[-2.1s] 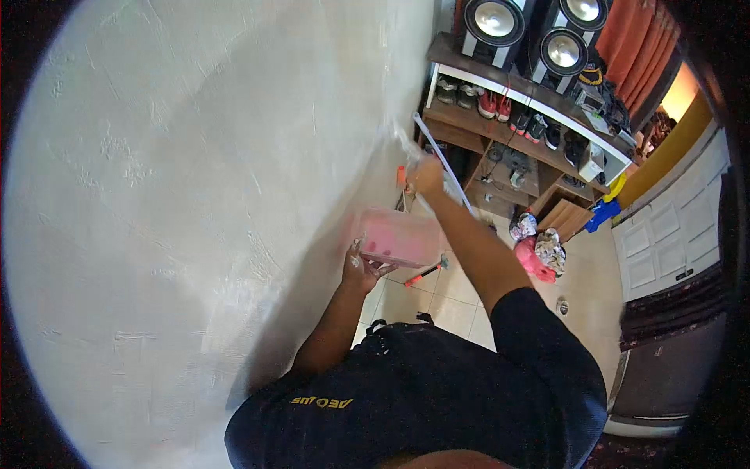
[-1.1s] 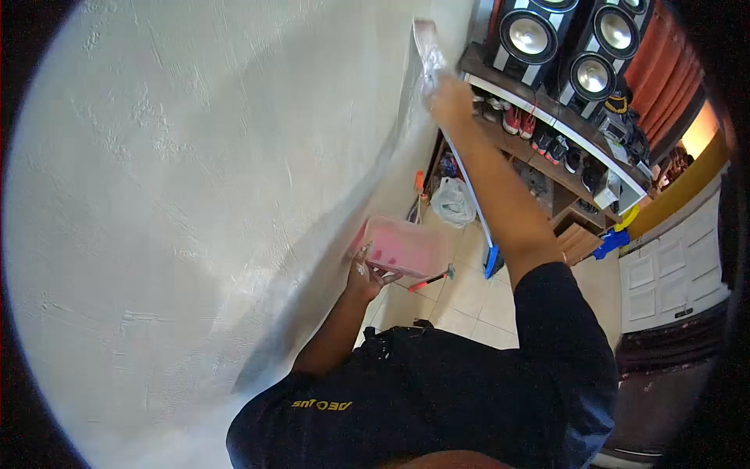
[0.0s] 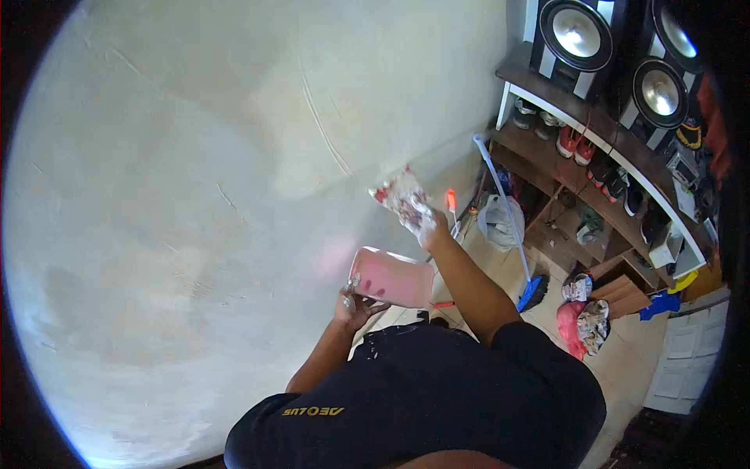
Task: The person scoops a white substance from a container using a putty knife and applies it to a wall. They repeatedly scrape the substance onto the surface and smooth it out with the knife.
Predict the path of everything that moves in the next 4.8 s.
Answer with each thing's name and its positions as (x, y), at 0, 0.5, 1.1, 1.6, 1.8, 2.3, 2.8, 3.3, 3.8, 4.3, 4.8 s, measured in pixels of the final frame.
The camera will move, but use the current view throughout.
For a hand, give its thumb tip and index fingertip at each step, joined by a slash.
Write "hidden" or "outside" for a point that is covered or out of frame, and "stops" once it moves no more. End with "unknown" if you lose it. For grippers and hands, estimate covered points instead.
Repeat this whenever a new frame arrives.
pink plastic container: (391, 278) (393, 272) (391, 270) (385, 268) (387, 267) (387, 264) (392, 261) (392, 260) (389, 261) (392, 263) (391, 267)
red putty knife coated in white putty: (404, 199) (359, 120) (322, 49) (403, 173) (367, 51) (403, 204) (390, 103) (386, 48) (410, 193) (400, 42) (437, 109)
left hand: (356, 278)/(373, 274) (357, 277)/(375, 270) (356, 275)/(372, 270) (354, 273)/(369, 270) (355, 270)/(370, 268) stops
right hand: (417, 197)/(410, 193) (371, 122)/(365, 126) (354, 67)/(346, 70) (420, 175)/(410, 179) (393, 49)/(380, 58) (416, 198)/(409, 203) (405, 106)/(400, 108) (419, 60)/(405, 57) (423, 186)/(417, 185) (423, 58)/(411, 54) (457, 114)/(454, 109)

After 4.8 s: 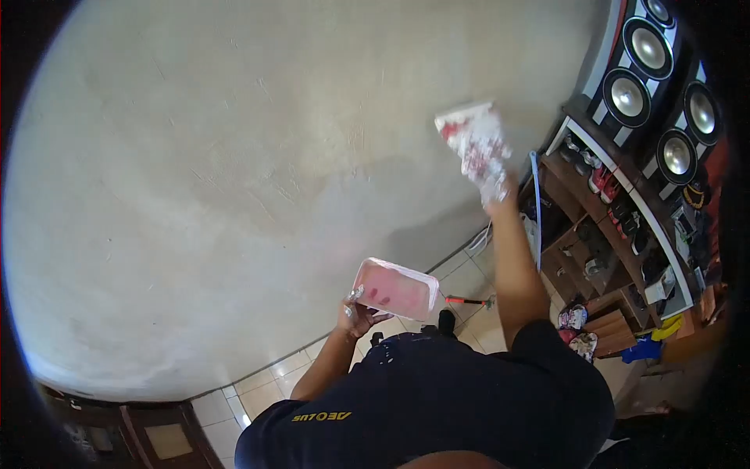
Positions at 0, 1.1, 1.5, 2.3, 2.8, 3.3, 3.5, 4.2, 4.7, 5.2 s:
pink plastic container: (396, 290) (395, 287) (394, 279) (388, 261) (380, 254) (347, 283) (349, 289) (340, 295) (332, 303) (340, 286)
red putty knife coated in white putty: (473, 138) (451, 48) (414, 189) (415, 190) (427, 250) (419, 261) (414, 260) (408, 266) (405, 282) (414, 237)
left hand: (360, 287)/(379, 282) (359, 286)/(378, 281) (359, 285)/(373, 276) (364, 279)/(371, 268) (361, 276)/(364, 262) (329, 311)/(330, 295) (330, 315)/(331, 300) (316, 323)/(322, 306) (315, 332)/(315, 314) (320, 315)/(322, 298)
right hand: (494, 151)/(490, 142) (462, 92)/(463, 77) (438, 197)/(437, 190) (440, 183)/(411, 195) (448, 265)/(426, 240) (436, 278)/(417, 248) (431, 266)/(423, 234) (424, 252)/(417, 252) (420, 274)/(414, 275) (431, 248)/(426, 242)

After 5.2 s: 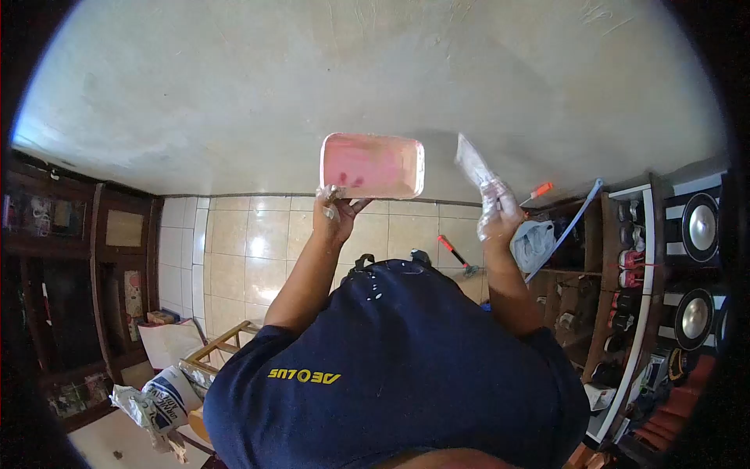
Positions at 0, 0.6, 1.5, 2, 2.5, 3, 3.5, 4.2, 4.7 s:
pink plastic container: (371, 166) (363, 158) (386, 154) (391, 158) (399, 161) (390, 169) (390, 173) (404, 164) (407, 172)
red putty knife coated in white putty: (476, 166) (481, 173) (426, 191) (489, 176) (475, 146) (447, 190) (438, 189) (519, 148) (652, 86)
left hand: (334, 183)/(345, 168) (327, 180)/(335, 161) (346, 171)/(364, 162) (348, 173)/(366, 164) (355, 169)/(375, 161) (360, 178)/(376, 168) (362, 181)/(378, 174) stops
right hand: (485, 188)/(483, 179) (489, 181)/(487, 180) (456, 227)/(442, 215) (493, 202)/(488, 192) (494, 146)/(489, 129) (450, 175)/(443, 168) (441, 170)/(432, 159) (550, 161)/(536, 146) (639, 112)/(650, 96)

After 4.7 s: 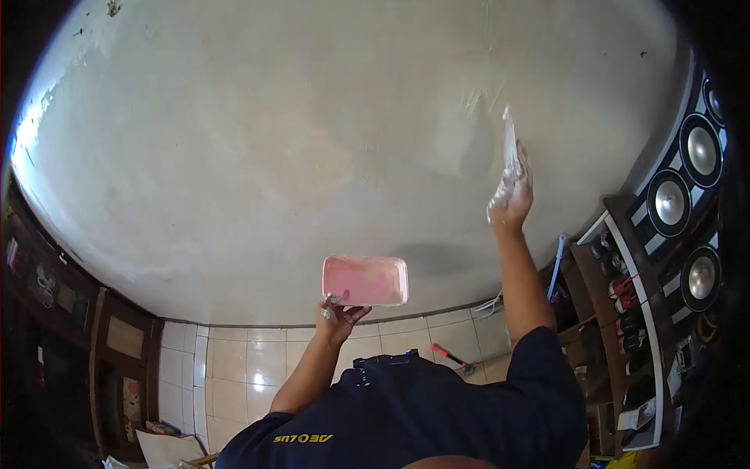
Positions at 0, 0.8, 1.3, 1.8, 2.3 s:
red putty knife coated in white putty: (511, 144) (490, 91) (426, 230) (438, 106) (451, 152)
right hand: (507, 171)/(512, 152) (484, 133)/(479, 115) (435, 243)/(436, 241) (438, 149)/(430, 132) (462, 189)/(464, 184)

